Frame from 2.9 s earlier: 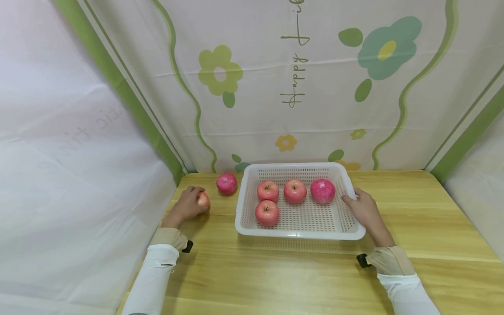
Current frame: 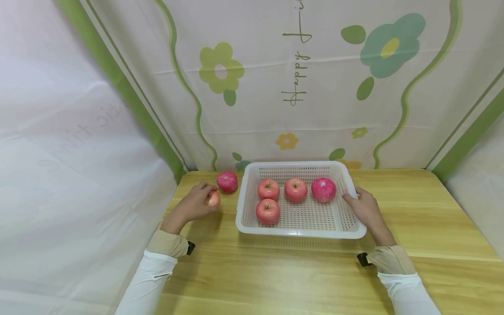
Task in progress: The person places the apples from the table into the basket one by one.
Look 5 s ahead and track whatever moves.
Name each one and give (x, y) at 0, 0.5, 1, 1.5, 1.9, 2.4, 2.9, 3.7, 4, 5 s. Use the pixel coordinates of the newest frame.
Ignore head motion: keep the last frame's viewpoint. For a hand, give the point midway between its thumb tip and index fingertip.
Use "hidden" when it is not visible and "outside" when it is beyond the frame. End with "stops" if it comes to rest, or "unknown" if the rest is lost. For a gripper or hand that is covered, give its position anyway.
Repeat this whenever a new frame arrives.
pinkish-red apple: (210, 199) (213, 199) (217, 198) (222, 197) (225, 195) (230, 194) (235, 192) (247, 190) (250, 190) (261, 189)
left hand: (215, 199) (218, 199) (222, 198) (227, 198) (230, 197) (235, 196) (240, 194) (253, 192) (256, 192) (269, 193)

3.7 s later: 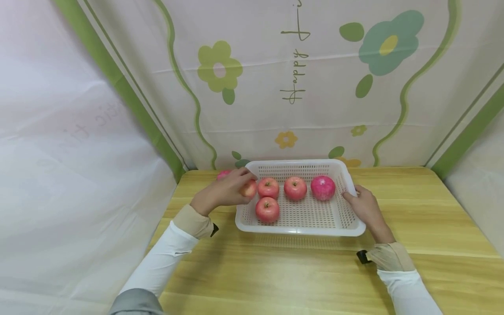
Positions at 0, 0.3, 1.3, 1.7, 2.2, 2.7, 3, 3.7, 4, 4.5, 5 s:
pinkish-red apple: (247, 189) (250, 188) (260, 188) (266, 190) (272, 191) (276, 193) (279, 193) (286, 196) (288, 197) (293, 200) (297, 203)
left hand: (253, 190) (256, 191) (268, 191) (275, 195) (280, 197) (282, 197) (285, 198) (293, 201) (295, 202) (298, 204) (306, 206)

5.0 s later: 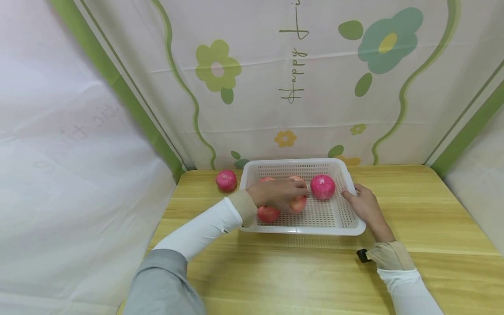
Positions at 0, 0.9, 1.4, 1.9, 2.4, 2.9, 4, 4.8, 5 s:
pinkish-red apple: (296, 202) (299, 206) (300, 207) (299, 211) stops
left hand: (306, 206) (308, 209) (308, 210) (307, 215) (307, 217) (306, 215) (306, 207) (293, 186) (287, 182)

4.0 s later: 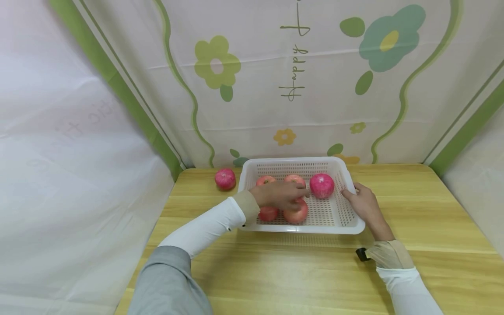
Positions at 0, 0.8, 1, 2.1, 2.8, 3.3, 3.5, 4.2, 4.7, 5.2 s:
left hand: (306, 206) (293, 184) (286, 180) (255, 168) (238, 164) (233, 167) (233, 168) (231, 174) stops

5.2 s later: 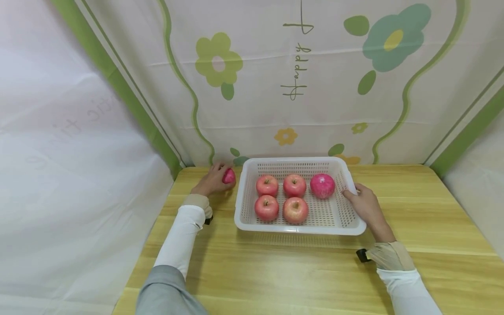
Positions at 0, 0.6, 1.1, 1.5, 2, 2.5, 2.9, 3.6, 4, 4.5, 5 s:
round magenta fruit: (226, 179) (226, 178) (227, 179) (227, 178) (225, 178) (223, 177) (222, 176) (221, 172) (221, 169) stops
left hand: (232, 175) (231, 176) (232, 176) (232, 176) (229, 176) (228, 176) (226, 175) (225, 172) (225, 169) (225, 166) (226, 165)

